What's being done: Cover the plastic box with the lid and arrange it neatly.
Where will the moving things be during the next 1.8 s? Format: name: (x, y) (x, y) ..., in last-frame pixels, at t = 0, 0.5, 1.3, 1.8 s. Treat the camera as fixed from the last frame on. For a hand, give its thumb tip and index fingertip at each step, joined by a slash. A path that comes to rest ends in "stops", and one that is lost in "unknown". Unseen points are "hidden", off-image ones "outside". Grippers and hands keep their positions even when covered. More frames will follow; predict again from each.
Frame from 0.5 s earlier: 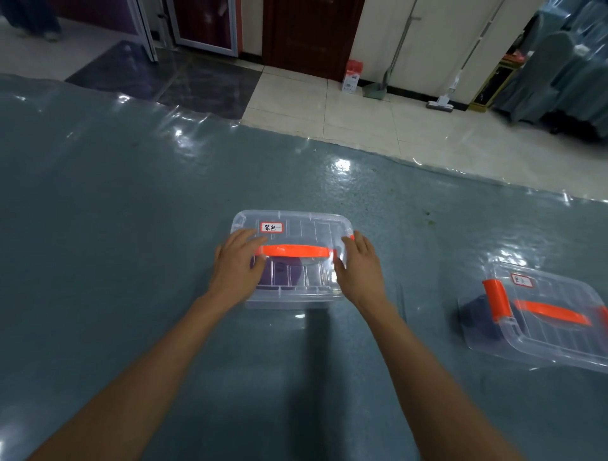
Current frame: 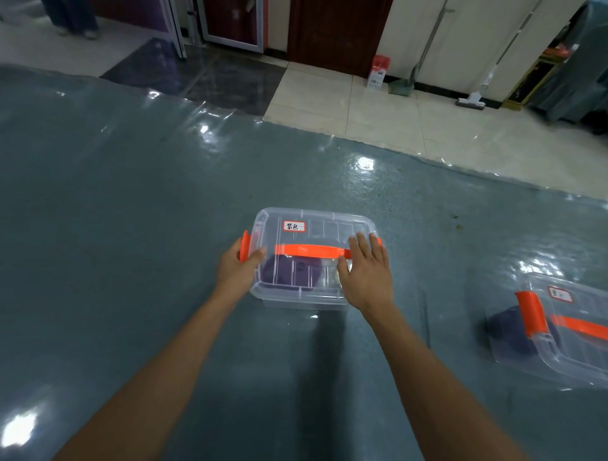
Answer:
left hand: (263, 250)/(262, 239) (266, 253)/(263, 233) (297, 265)/(287, 232) (302, 283)/(294, 270)
right hand: (344, 257)/(353, 239) (347, 263)/(360, 244) (343, 264)/(358, 247) (352, 297)/(356, 275)

